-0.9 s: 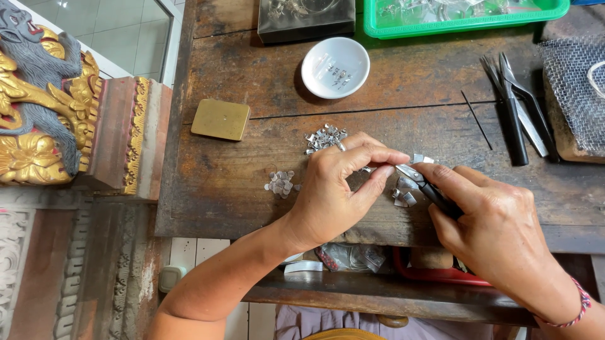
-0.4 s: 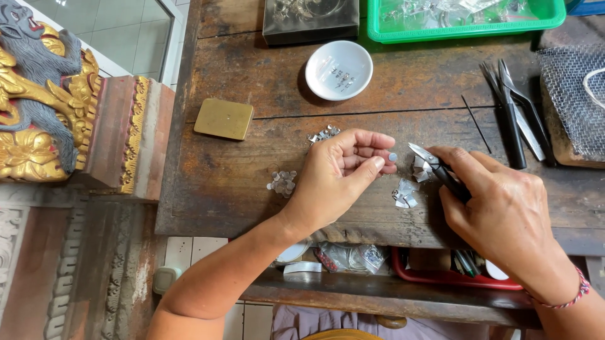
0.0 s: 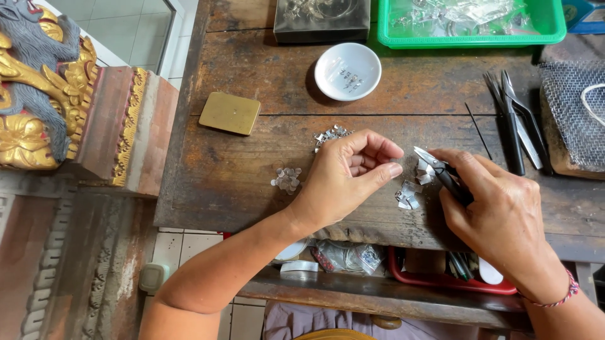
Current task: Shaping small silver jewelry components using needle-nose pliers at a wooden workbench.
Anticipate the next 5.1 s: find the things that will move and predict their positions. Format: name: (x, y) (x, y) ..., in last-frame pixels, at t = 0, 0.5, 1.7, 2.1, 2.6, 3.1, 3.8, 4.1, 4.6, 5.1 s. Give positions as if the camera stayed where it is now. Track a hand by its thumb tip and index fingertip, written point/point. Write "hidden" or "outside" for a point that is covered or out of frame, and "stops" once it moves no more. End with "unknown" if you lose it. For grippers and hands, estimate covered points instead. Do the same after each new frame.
black-handled snips: (444, 175) (435, 184) (430, 186) (430, 186) (431, 188) (462, 160) (452, 164) (455, 163) (457, 166) (461, 164)
left hand: (400, 169)/(398, 158) (398, 164)/(398, 146) (403, 170)/(388, 149) (403, 169)/(387, 151) (405, 170)/(387, 151) (401, 172)/(382, 149) (397, 168)/(404, 154) (399, 169)/(398, 148) (411, 169)/(410, 163) (376, 145)/(376, 142)
right hand: (452, 188)/(432, 155) (447, 190)/(421, 160) (435, 193)/(416, 159) (438, 193)/(417, 160) (437, 197)/(417, 165) (467, 179)/(456, 140) (458, 177)/(445, 146) (460, 177)/(447, 145) (462, 178)/(448, 146) (463, 179)/(457, 149)

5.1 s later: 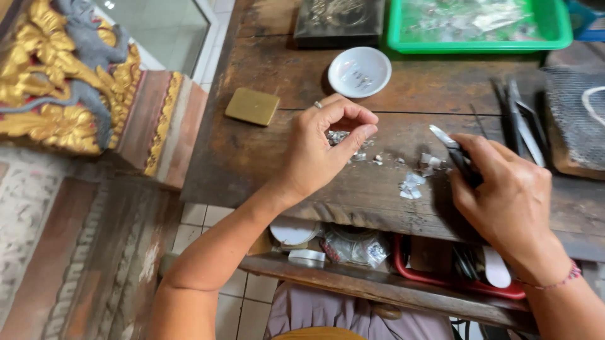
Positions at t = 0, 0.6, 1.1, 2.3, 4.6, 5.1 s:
black-handled snips: (458, 154) (457, 156) (458, 155) (521, 141) hidden hidden
left hand: (373, 127)/(373, 124) (279, 171)/(280, 161) (308, 166)/(312, 160) (423, 160)/(426, 154) (356, 124)/(380, 108) (352, 129)/(381, 106)
right hand: (459, 168)/(454, 140) (452, 162)/(449, 146) (459, 164)/(451, 135) (516, 137)/(525, 112) unknown

